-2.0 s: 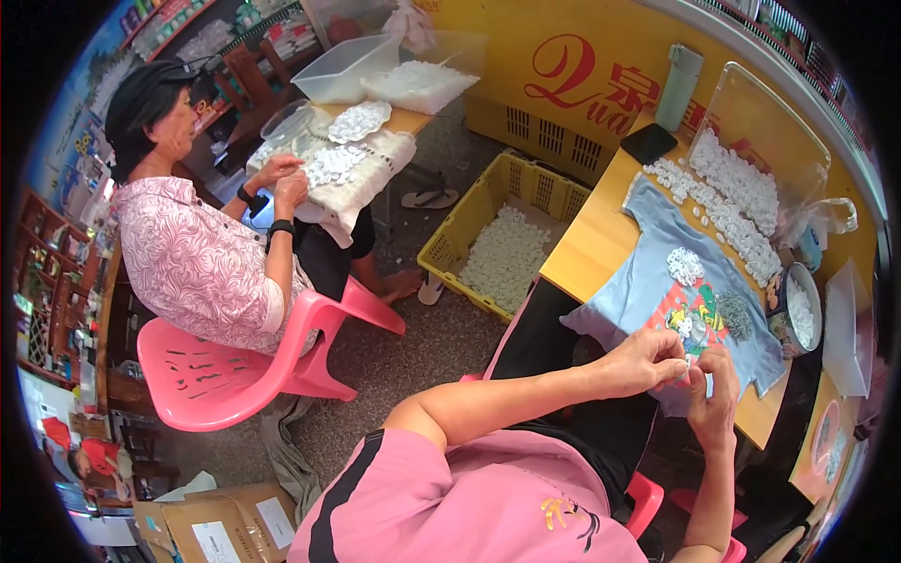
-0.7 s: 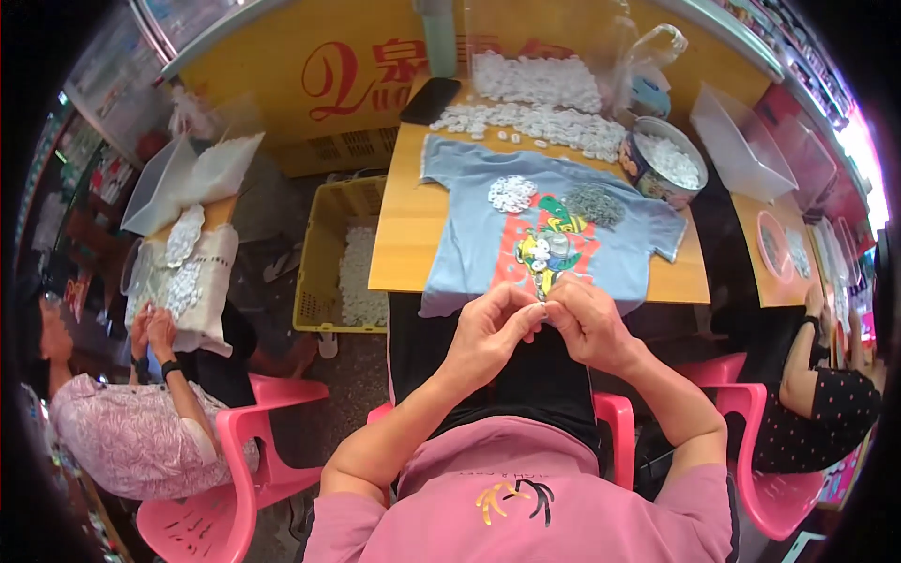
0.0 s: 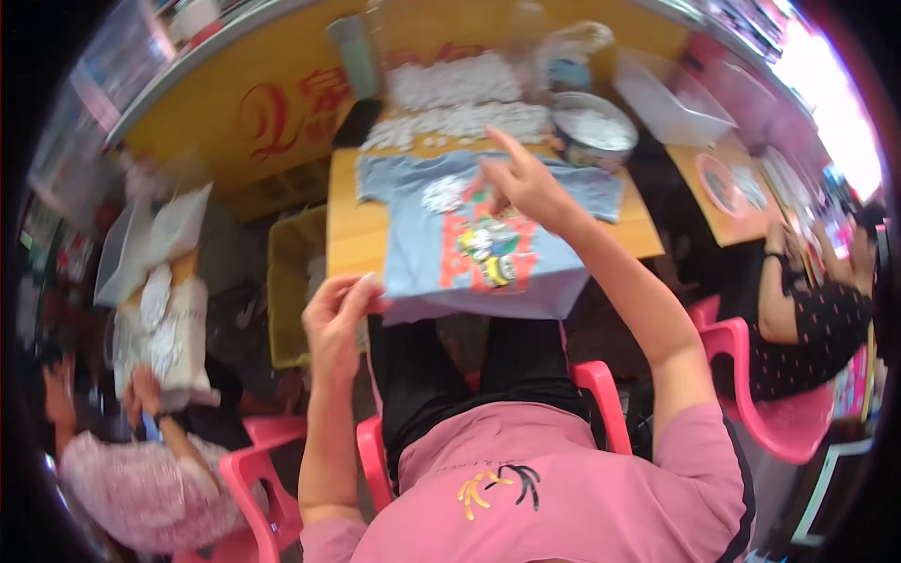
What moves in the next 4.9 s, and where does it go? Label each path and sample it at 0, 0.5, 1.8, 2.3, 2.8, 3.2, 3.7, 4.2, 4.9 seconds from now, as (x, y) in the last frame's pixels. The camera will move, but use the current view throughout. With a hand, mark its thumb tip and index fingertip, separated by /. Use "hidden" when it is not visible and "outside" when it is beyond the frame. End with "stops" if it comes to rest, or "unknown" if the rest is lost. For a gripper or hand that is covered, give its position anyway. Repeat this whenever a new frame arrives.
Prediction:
small white plastic clip piece: (373, 279) (292, 281) hidden hidden hidden hidden hidden hidden hidden
left hand: (367, 281)/(369, 279) (287, 284)/(288, 281) (298, 289)/(300, 289) (308, 291)/(310, 293) (284, 295)/(284, 296) (271, 295)/(268, 294) (274, 240)/(272, 233) (349, 179)/(351, 166) (354, 151)/(354, 147)
right hand: (487, 167)/(484, 140) (500, 227)/(500, 218) (505, 259)/(498, 241) (506, 249)/(503, 238) (504, 248)/(501, 238) (501, 247)/(499, 237) (560, 188)/(565, 167) (626, 141)/(620, 127) (545, 178)/(540, 170)

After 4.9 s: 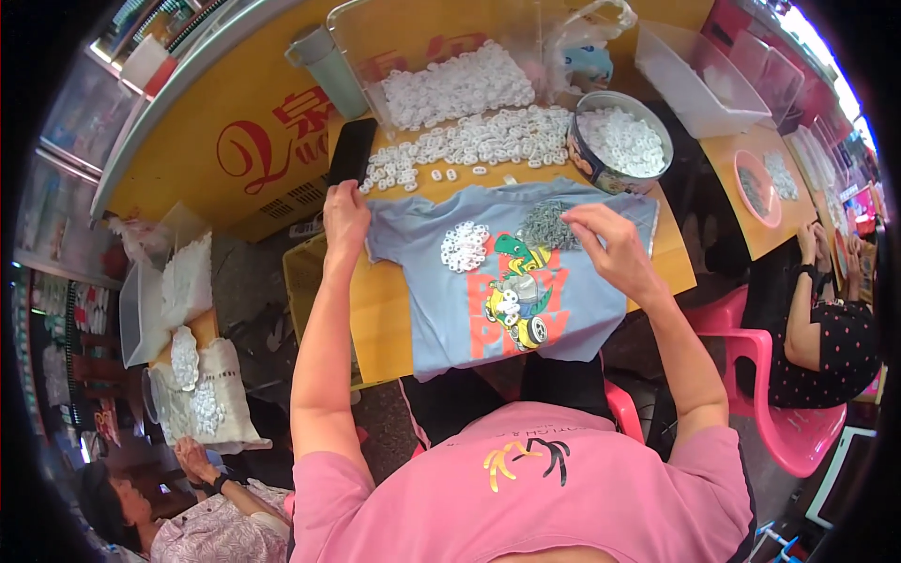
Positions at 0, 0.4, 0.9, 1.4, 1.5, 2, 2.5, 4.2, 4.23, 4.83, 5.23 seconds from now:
bunch of white oval plastic pieces: (390, 169) (400, 167) (404, 170) (436, 166) (437, 170) stops
small white plastic clip piece: hidden hidden hidden hidden hidden hidden hidden (477, 241) (477, 241) (481, 237) (483, 262)
left hand: (357, 188)/(357, 180) (385, 178)/(385, 169) (371, 164)/(378, 150) (410, 157)/(416, 147) (402, 154)/(406, 144) (409, 159)/(413, 152) (446, 263)/(446, 256) (458, 311)/(460, 302) (457, 310)/(460, 301) (457, 294)/(461, 284) (474, 268)/(477, 260)
right hand: (580, 228)/(574, 217) (563, 267)/(557, 256) (565, 271)/(560, 261) (560, 266)/(553, 256) (562, 266)/(556, 256) (571, 274)/(567, 264) (571, 289)/(568, 281) (478, 237)/(480, 229) (479, 236)/(480, 228) (480, 231)/(480, 233) (494, 255)/(491, 260)

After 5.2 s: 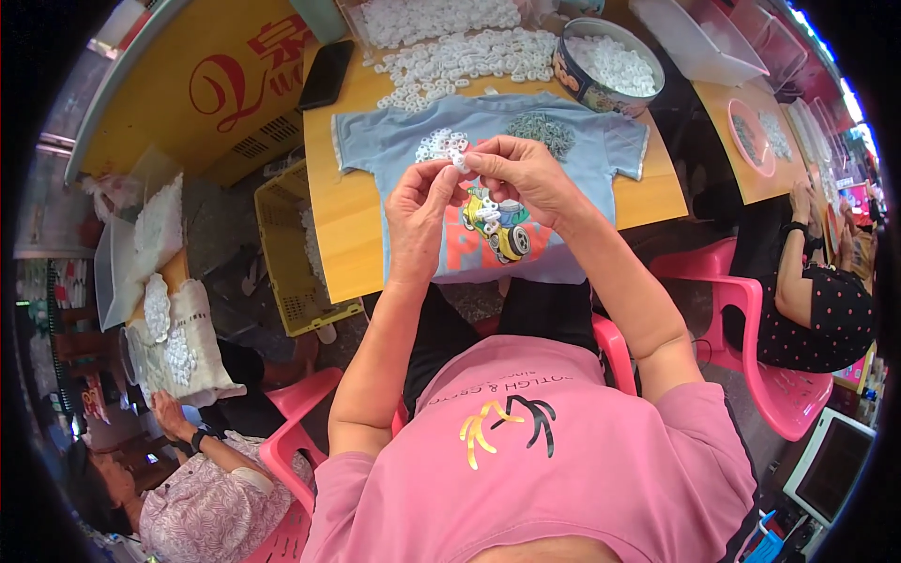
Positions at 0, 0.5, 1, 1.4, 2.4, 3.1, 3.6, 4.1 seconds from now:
small white plastic clip piece: (460, 163) (461, 171) (459, 178) (432, 196) (462, 176) (466, 226) (459, 207) (457, 208)
left hand: (450, 169)/(454, 163) (453, 177)/(459, 172) (456, 184)/(460, 178) (434, 202)/(432, 197) (459, 182)/(457, 175) (462, 234)/(462, 229) (458, 211)/(457, 206) (455, 210)/(455, 208)
right hand: (473, 155)/(469, 162) (480, 166)/(473, 173) (474, 183)/(472, 183) (479, 174)/(481, 169) (475, 177)/(480, 166) (475, 230)/(478, 235) (539, 182)/(541, 174) (567, 154)/(553, 140)

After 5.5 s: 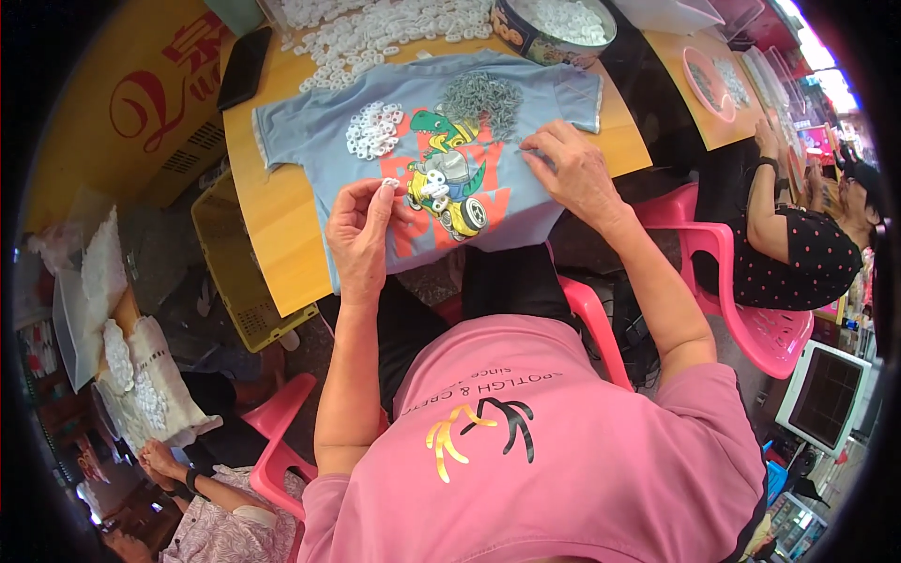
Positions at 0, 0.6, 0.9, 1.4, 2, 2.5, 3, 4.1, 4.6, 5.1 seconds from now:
small white plastic clip piece: (390, 183) (385, 177) (397, 181) (437, 190) (435, 190) (437, 179) (420, 189) (362, 236) (344, 226) (368, 204)
small metal spring: hidden (526, 163) (524, 148) (448, 181) (444, 186) (440, 176) (428, 190) (369, 239) (353, 227) (376, 206)
left hand: (386, 189)/(389, 185) (380, 180)/(382, 179) (392, 188)/(394, 184) (435, 202)/(431, 194) (436, 200)/(432, 195) (440, 185)/(433, 184) (416, 195)/(416, 196) (360, 242)/(365, 241) (343, 233)/(347, 232) (365, 208)/(369, 210)
right hand: (536, 155)/(533, 146) (536, 165)/(534, 157) (540, 153)/(529, 142) (465, 169)/(448, 180) (459, 170)/(445, 184) (451, 170)/(447, 174) (444, 186)/(447, 171) (384, 191)/(390, 185) (375, 190)/(371, 180) (396, 176)/(381, 174)

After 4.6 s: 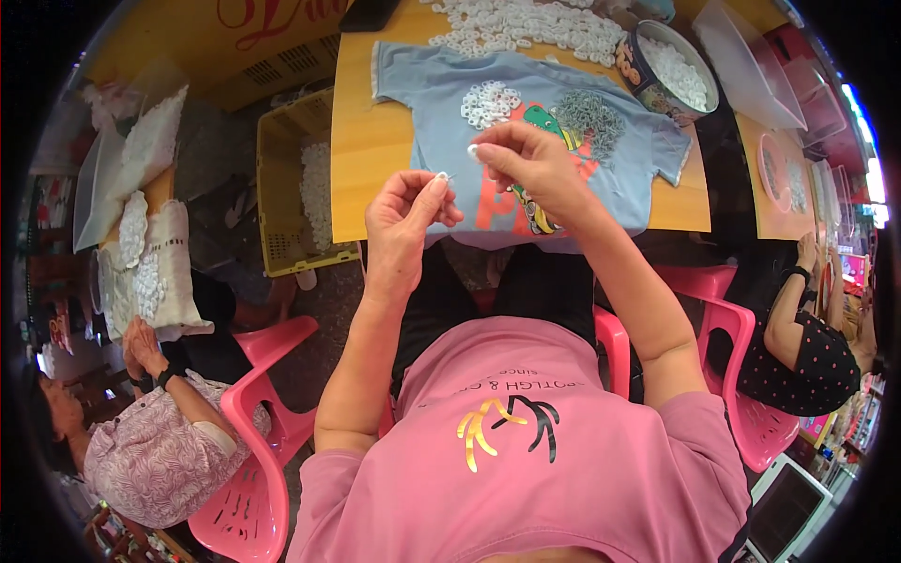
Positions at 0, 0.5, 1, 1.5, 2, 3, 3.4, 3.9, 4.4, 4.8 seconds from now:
small white plastic clip piece: (442, 176) (479, 164) (486, 160) (484, 168) (466, 184) (257, 146) hidden hidden hidden hidden
small white plastic clip piece: (474, 151) (502, 154) (499, 155) (494, 164) (476, 178) (261, 144) hidden hidden hidden hidden
small metal spring: (450, 180) (485, 168) hidden hidden hidden hidden hidden hidden hidden hidden
small white plastic clip piece: hidden hidden hidden hidden hidden hidden hidden (510, 120) (518, 155) (518, 192)
left hand: (440, 181)/(441, 182) (477, 165)/(475, 169) (483, 166)/(484, 172) (484, 177)/(484, 181) (461, 188)/(472, 158) (276, 139)/(262, 128) (331, 147)/(315, 126) (480, 168)/(482, 151) (512, 159)/(511, 161) (516, 197)/(517, 195)
right hand: (480, 156)/(476, 147) (516, 149)/(499, 143) (504, 162)/(498, 148) (497, 174)/(493, 163) (482, 176)/(478, 144) (525, 200)/(510, 179) (549, 144)/(550, 137) (522, 126)/(526, 124) (528, 165)/(523, 164) (533, 198)/(532, 199)

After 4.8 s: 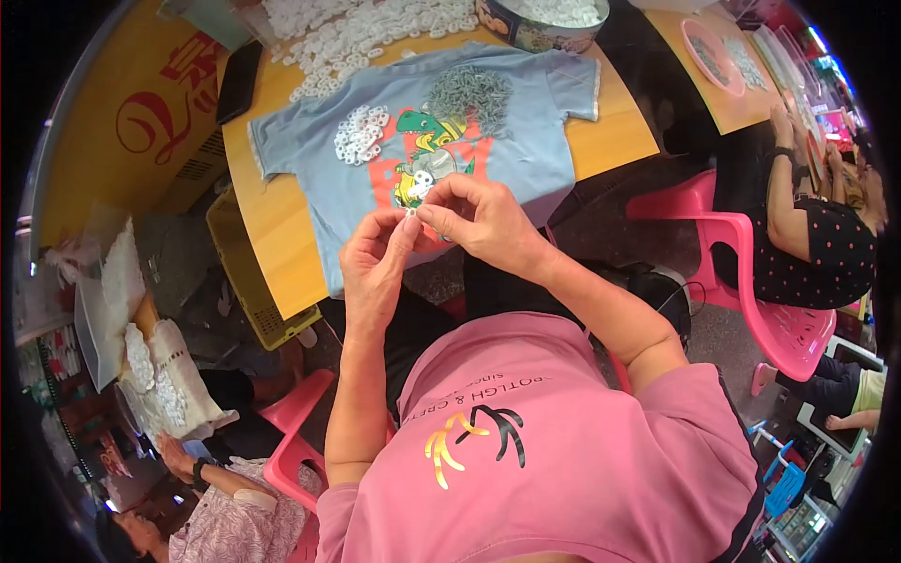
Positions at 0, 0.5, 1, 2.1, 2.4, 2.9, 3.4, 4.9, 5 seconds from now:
small white plastic clip piece: (411, 213) (419, 213) (414, 217) (403, 213) (406, 211) (411, 208) (408, 191) stops
small metal spring: hidden hidden hidden hidden (501, 135) (465, 141) (415, 186) stops
right hand: (425, 213)/(430, 211) (533, 162)/(534, 156) (509, 137)/(512, 130) (511, 136)/(512, 129) (510, 140)/(513, 131) (479, 150)/(470, 137) (427, 182)/(420, 187) (433, 185)/(423, 172) (432, 187)/(421, 169)

